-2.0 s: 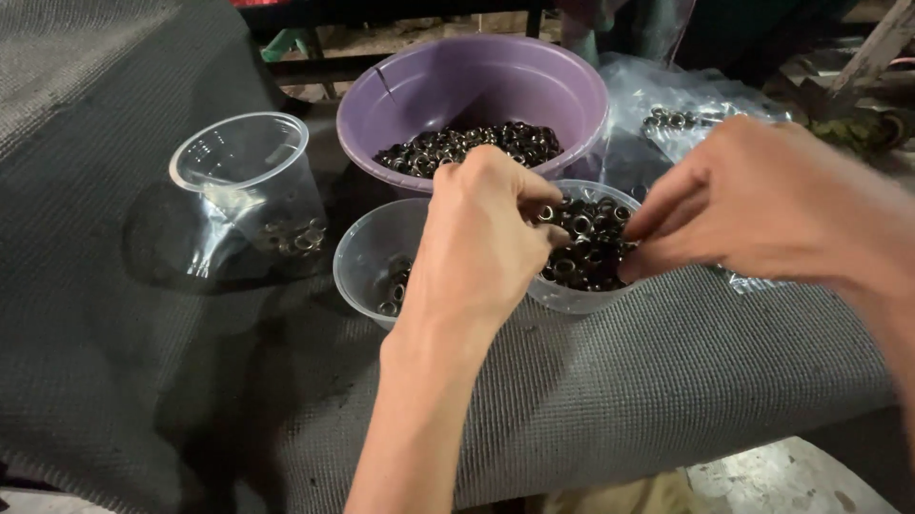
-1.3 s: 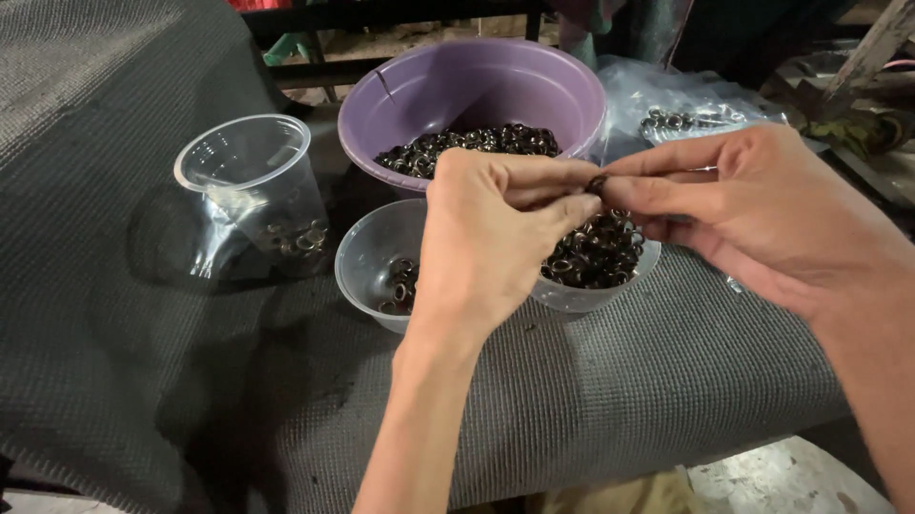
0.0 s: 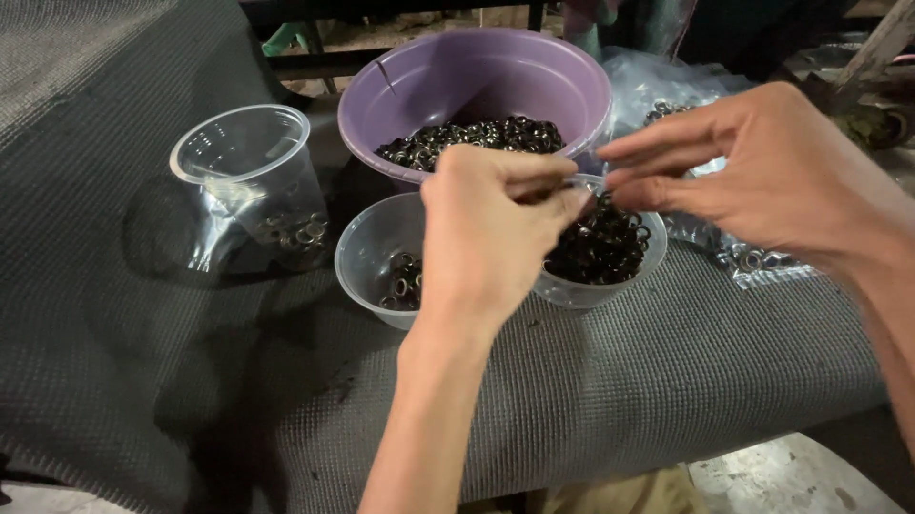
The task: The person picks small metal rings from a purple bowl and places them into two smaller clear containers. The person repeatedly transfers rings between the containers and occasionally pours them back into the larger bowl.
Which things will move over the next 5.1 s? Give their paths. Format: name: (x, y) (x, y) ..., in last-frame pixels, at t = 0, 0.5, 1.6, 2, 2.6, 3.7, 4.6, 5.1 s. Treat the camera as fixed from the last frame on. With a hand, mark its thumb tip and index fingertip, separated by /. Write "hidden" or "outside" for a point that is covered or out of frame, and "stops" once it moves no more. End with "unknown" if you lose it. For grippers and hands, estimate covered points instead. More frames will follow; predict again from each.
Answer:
left hand: (591, 200)/(585, 160) (549, 242)/(566, 206) (592, 167)/(593, 150) (590, 158)/(599, 148) (610, 189)/(611, 145) (558, 230)/(562, 201) (617, 181)/(608, 150) (604, 160)/(604, 142)
right hand: (613, 203)/(594, 160) (618, 243)/(610, 230) (598, 183)/(603, 154) (591, 186)/(593, 150) (623, 178)/(631, 146) (609, 273)/(608, 257) (629, 162)/(605, 148) (637, 159)/(620, 143)

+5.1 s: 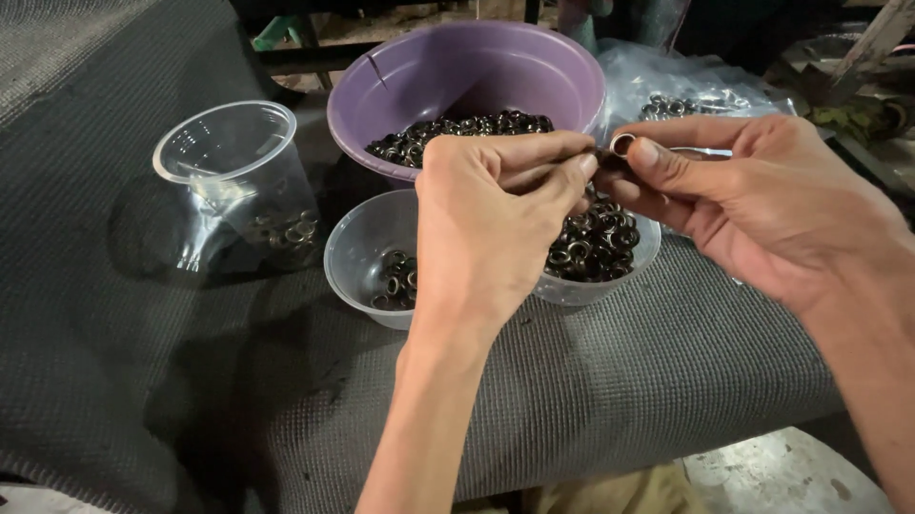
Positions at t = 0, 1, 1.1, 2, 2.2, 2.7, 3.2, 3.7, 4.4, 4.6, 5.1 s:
shallow clear plastic tub: (390, 260) (390, 260) (390, 260) (390, 260) (395, 274) (487, 221) (674, 125) (681, 157) (653, 166) (650, 163) (716, 144)
small dark metal ring: (623, 144) (616, 178) (613, 179) hidden hidden hidden hidden hidden hidden hidden hidden
left hand: (595, 159)/(595, 140) (599, 197)/(635, 172) (597, 191)/(634, 184) (495, 344)/(475, 270) (389, 342)/(400, 330) (563, 280)/(492, 361) (602, 162)/(599, 129) (556, 200)/(569, 161) (511, 222)/(502, 185) (508, 233)/(521, 280) (576, 257)/(591, 273)
right hand: (630, 157)/(613, 140) (619, 203)/(617, 181) (618, 196)/(603, 182) (599, 198)/(596, 175) (598, 202)/(593, 177) (619, 135)/(546, 209) (764, 99)/(734, 82) (695, 204)/(748, 82) (649, 280)/(736, 135) (647, 274)/(740, 133) (699, 255)/(817, 112)

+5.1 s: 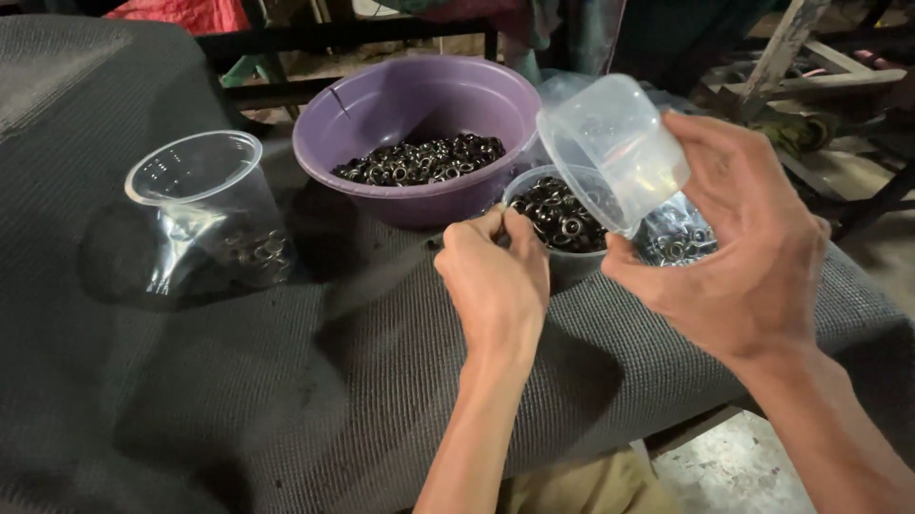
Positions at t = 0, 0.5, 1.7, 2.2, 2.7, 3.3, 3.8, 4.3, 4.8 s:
shallow clear plastic tub: (612, 153) (653, 81) (383, 265) stops
left hand: (509, 254)/(517, 264) (425, 183)/(472, 220) (322, 250)/(317, 310) (316, 153)/(317, 228) (371, 158)/(391, 162) (379, 166)/(381, 143) (383, 122)/(376, 120) (366, 169)/(336, 69) (437, 172)/(403, 152)
right hand: (605, 244)/(670, 123) (632, 129)/(702, 14) (516, 253)/(559, 173) (511, 255)/(565, 165) (454, 143)/(463, 150) (435, 161)/(415, 156) (426, 160)/(427, 149) (435, 134)/(488, 136) (432, 118)/(469, 152)

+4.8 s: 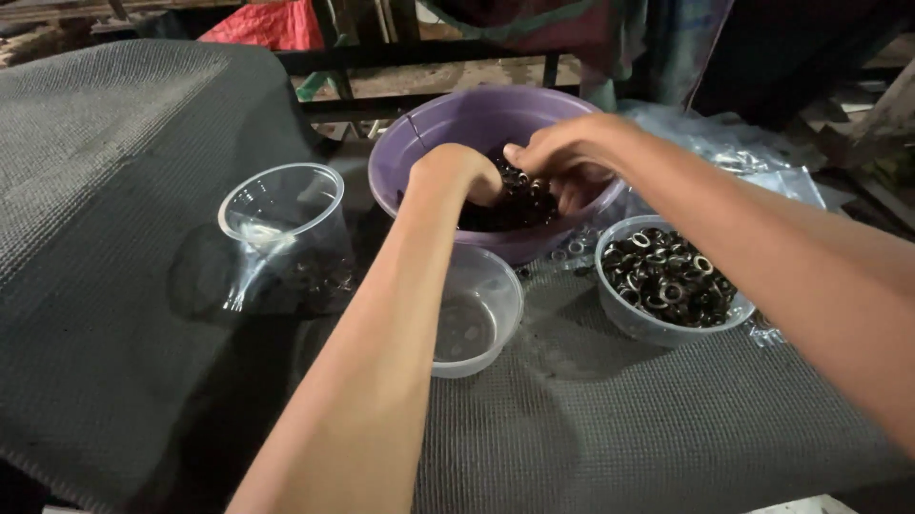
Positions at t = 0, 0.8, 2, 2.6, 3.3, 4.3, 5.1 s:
left hand: (507, 209)/(471, 183) (475, 135)/(451, 143) (525, 173)/(468, 176) (489, 148)/(456, 147) (466, 144)/(456, 147) (460, 127)/(431, 144) (487, 139)/(451, 161)
right hand: (507, 155)/(540, 188) (498, 167)/(509, 164) (502, 141)/(532, 164) (503, 143)/(501, 166) (503, 164)/(496, 159) (487, 134)/(510, 176) (484, 159)/(497, 169)

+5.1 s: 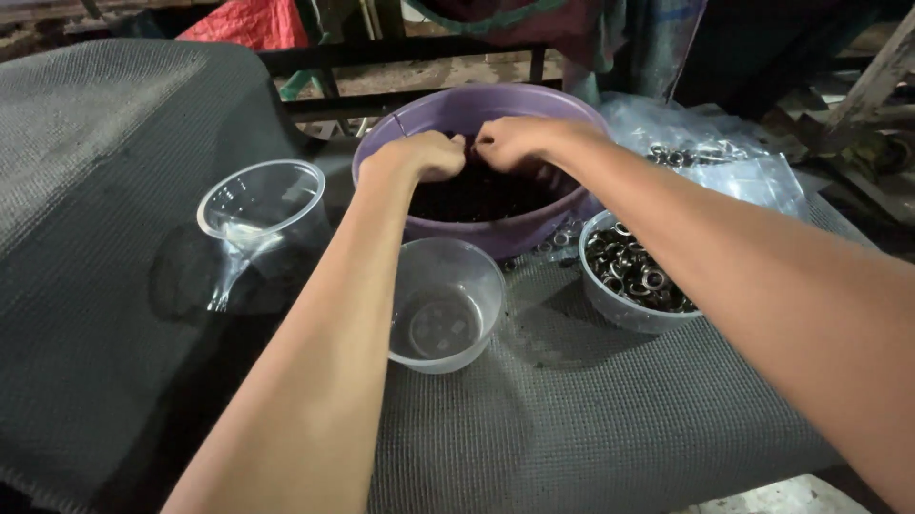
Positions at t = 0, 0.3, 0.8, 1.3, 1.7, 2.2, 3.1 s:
small dark metal ring: hidden hidden hidden hidden (476, 165) (468, 146) (494, 154)
left hand: (468, 132)/(433, 155) (482, 140)/(439, 160) (453, 141)/(465, 145) (419, 153)/(444, 158) (440, 149)/(454, 157) (471, 152)/(460, 132) (430, 212)/(468, 191)
right hand: (467, 153)/(481, 163) (494, 180)/(519, 185) (513, 171)/(491, 173) (471, 223)/(459, 216) (477, 176)/(475, 172) (468, 166)/(464, 143) (495, 164)/(495, 162)

